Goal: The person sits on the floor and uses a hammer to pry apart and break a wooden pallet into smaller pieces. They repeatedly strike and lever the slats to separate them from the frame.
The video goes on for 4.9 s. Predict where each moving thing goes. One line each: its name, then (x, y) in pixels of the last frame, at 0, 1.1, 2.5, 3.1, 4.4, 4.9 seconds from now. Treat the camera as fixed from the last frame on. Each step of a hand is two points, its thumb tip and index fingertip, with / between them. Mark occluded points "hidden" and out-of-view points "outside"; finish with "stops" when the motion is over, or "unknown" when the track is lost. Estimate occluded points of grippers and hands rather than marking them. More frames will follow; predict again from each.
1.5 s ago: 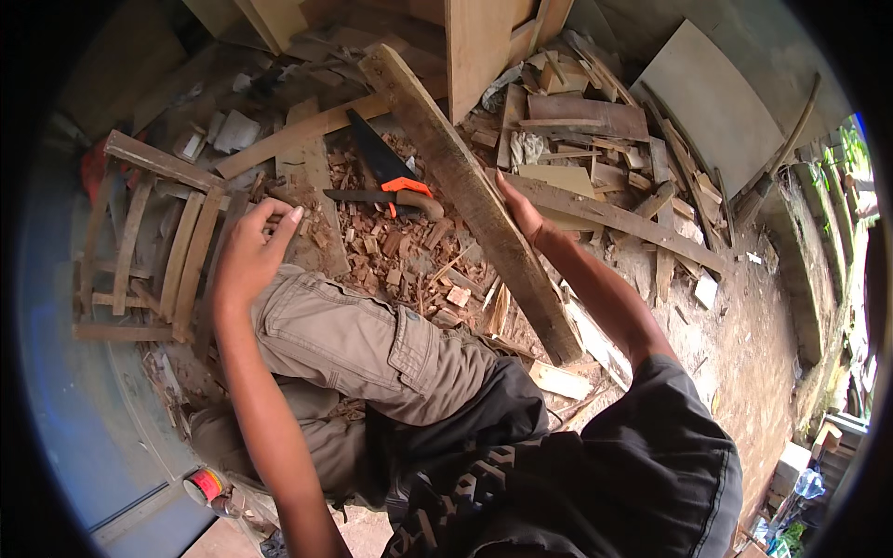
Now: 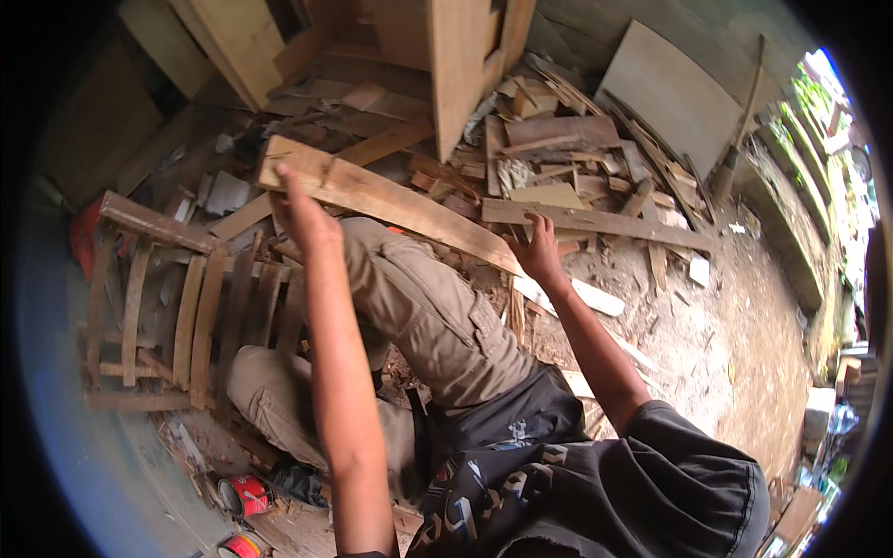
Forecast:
pale wooden plank: (398, 206) (389, 190) (431, 210) (475, 258) hidden hidden
left hand: (280, 163)/(277, 164) (324, 153)/(305, 160) (335, 156)/(330, 159) (359, 149)/(359, 160) (399, 491)/(388, 511) (384, 501)/(390, 485)
right hand: (507, 239)/(529, 214) (498, 257)/(502, 237) (517, 279)/(531, 245) (533, 313)/(546, 283) (344, 529)/(339, 517) (356, 535)/(345, 523)

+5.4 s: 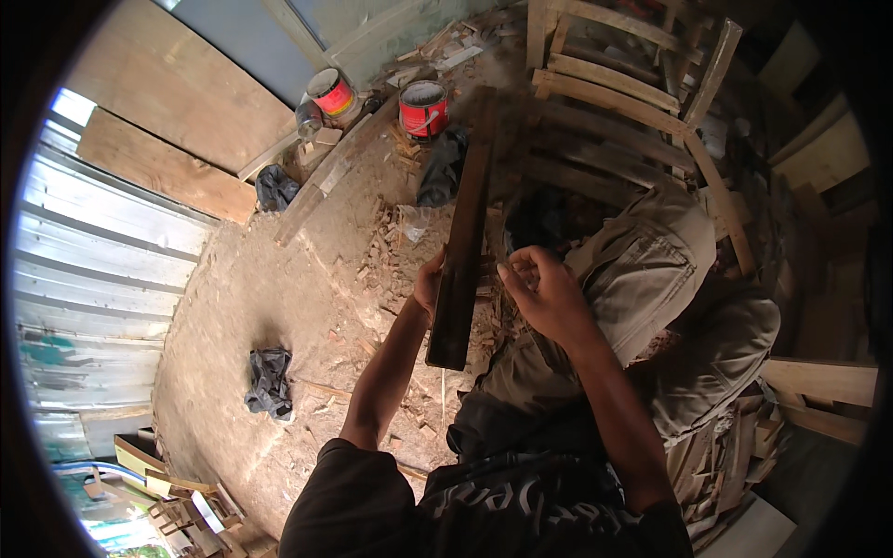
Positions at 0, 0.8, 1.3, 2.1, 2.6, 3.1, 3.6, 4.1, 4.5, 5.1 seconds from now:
brown wooden plank with a bent nail: (469, 223) (563, 177) (653, 223) (631, 103) (624, 115) (634, 74) (699, 152) (674, 159) (692, 182) (759, 273)
left hand: (440, 245)/(483, 252) (466, 162)/(494, 176) (554, 124)/(573, 123) (559, 94)/(614, 62) (500, 77)/(551, 44) (621, 78)/(658, 84) (523, 43)/(563, 51) (606, 66)/(615, 93) (645, 96)/(634, 126) (636, 101)/(633, 83)
right hand: (502, 273)/(516, 261) (572, 199)/(565, 210) (728, 405)/(750, 291) (757, 260)/(800, 200) (714, 226)/(720, 207) (794, 192)/(761, 169) (812, 259)/(792, 228) (759, 275)/(742, 263) (783, 269)/(770, 259) (835, 297)/(827, 308)

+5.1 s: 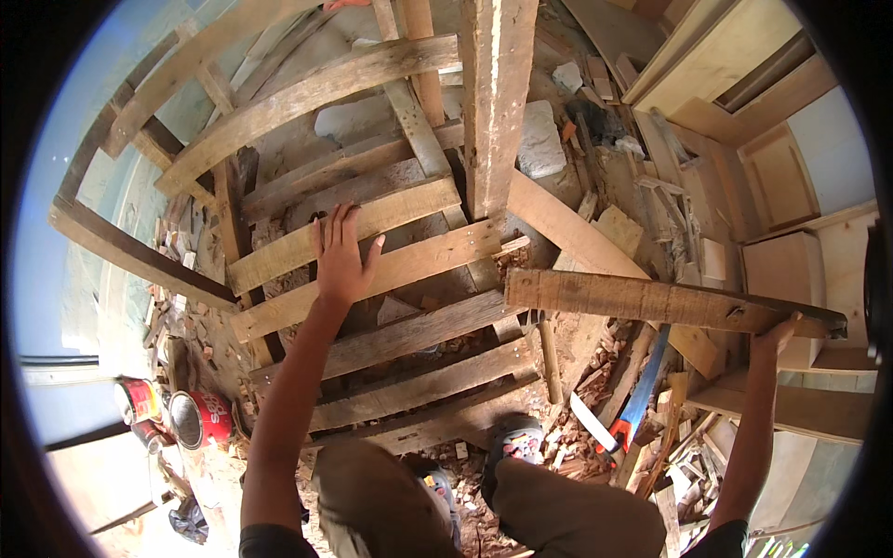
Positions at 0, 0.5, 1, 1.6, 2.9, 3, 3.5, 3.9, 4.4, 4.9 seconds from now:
brown wooden plank with a bent nail: (677, 304) (739, 284) (709, 187) (503, 152) (369, 170) (374, 166) (396, 155) (363, 169) (375, 156) (367, 160)
left hand: (379, 236)/(356, 206) (385, 234)/(360, 207) (341, 229)/(333, 212) (232, 209)/(220, 221) (199, 239)/(215, 235) (203, 237)/(211, 237) (195, 247)/(203, 242) (199, 256)/(207, 246) (223, 227)/(231, 221) (210, 236)/(222, 227)
right hand: (800, 310)/(786, 304) (841, 327)/(821, 333) (812, 234)/(793, 243) (634, 128)/(615, 140) (495, 129)/(486, 136) (501, 132)/(484, 141) (506, 144)/(466, 149) (509, 143)/(489, 141) (551, 137)/(531, 122) (530, 138)/(509, 121)

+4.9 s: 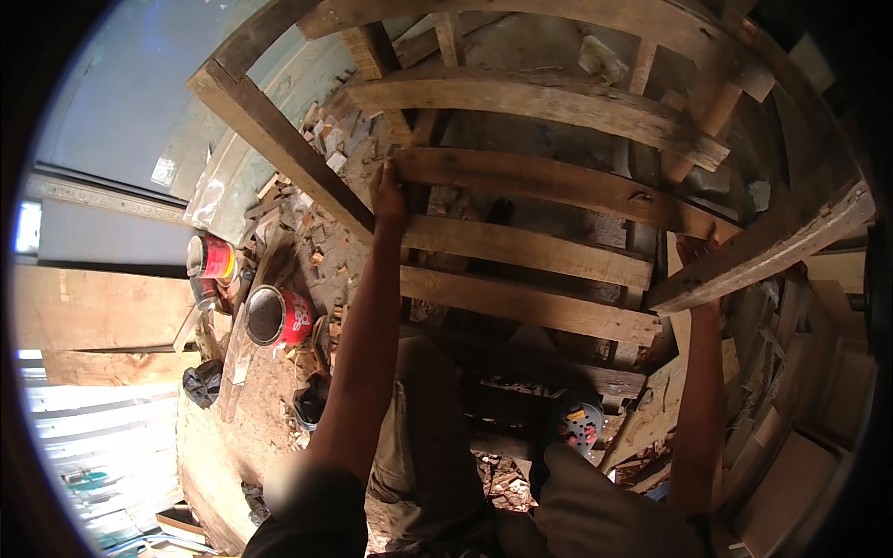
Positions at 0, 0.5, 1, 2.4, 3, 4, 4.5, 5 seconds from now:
brown wooden plank with a bent nail: (586, 188) (585, 187) (597, 192) (605, 192) (599, 191) (607, 194) (596, 190) (626, 197)
left hand: (384, 161)/(399, 156) (385, 161)/(401, 157) (386, 160)/(396, 155) (387, 155)/(393, 157) (392, 155)/(399, 157) (514, 160)/(498, 151) stops
right hand: (718, 254)/(710, 225) (721, 260)/(710, 226) (709, 266)/(705, 232) (698, 227)/(676, 224) (604, 273)/(627, 236) (571, 238)/(597, 187) (612, 219)/(640, 186) (630, 225)/(665, 197)

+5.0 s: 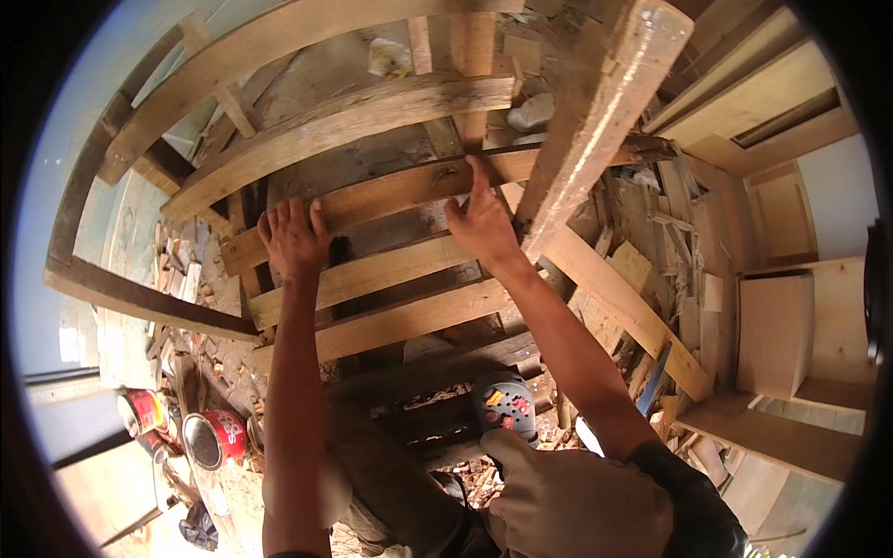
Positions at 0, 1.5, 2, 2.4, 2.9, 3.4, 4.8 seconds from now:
brown wooden plank with a bent nail: (440, 179) (430, 182) (428, 182) (425, 181) (426, 182) (407, 189) (429, 182)
left hand: (316, 203)/(302, 204) (316, 202)/(303, 208) (314, 202)/(300, 206) (314, 203)/(300, 208) (313, 203)/(300, 207) (351, 217)/(304, 206) (347, 232)/(300, 204)
right hand: (450, 203)/(475, 158) (460, 241)/(484, 207) (454, 196)/(481, 152) (459, 255)/(479, 224) (429, 213)/(442, 176) (442, 206)/(436, 158) (493, 286)/(495, 277)

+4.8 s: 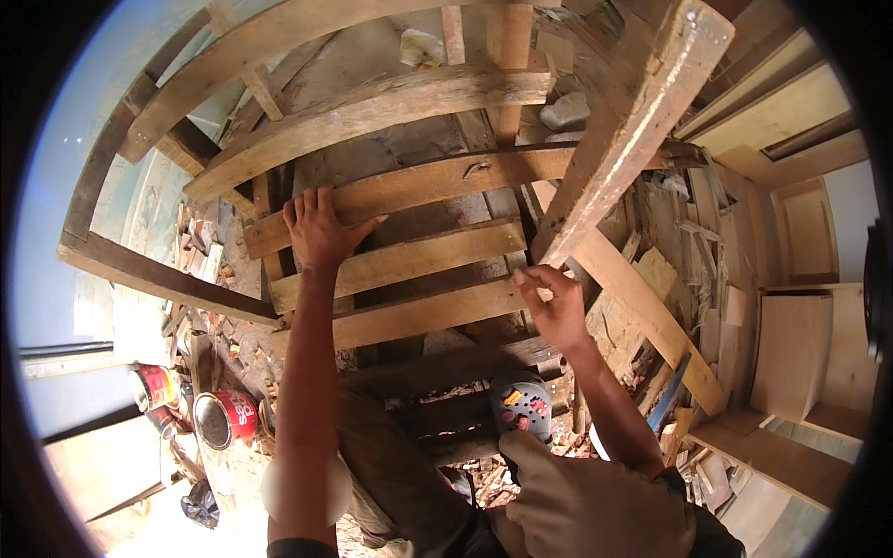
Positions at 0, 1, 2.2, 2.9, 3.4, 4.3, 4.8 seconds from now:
brown wooden plank with a bent nail: (460, 174) (469, 172) (477, 171) (460, 177) (442, 184) (432, 183) (423, 182)
left hand: (375, 220)/(328, 189) (371, 215)/(327, 176) (375, 222)/(328, 182) (385, 224)/(332, 186) (392, 222)/(339, 187) (396, 216)/(343, 181) (398, 216)/(336, 171)
right hand: (520, 283)/(524, 274) (590, 279)/(591, 279) (603, 329)/(608, 323) (508, 216)/(504, 189) (591, 274)/(592, 259) (541, 279)/(536, 269) (444, 177)/(440, 132)

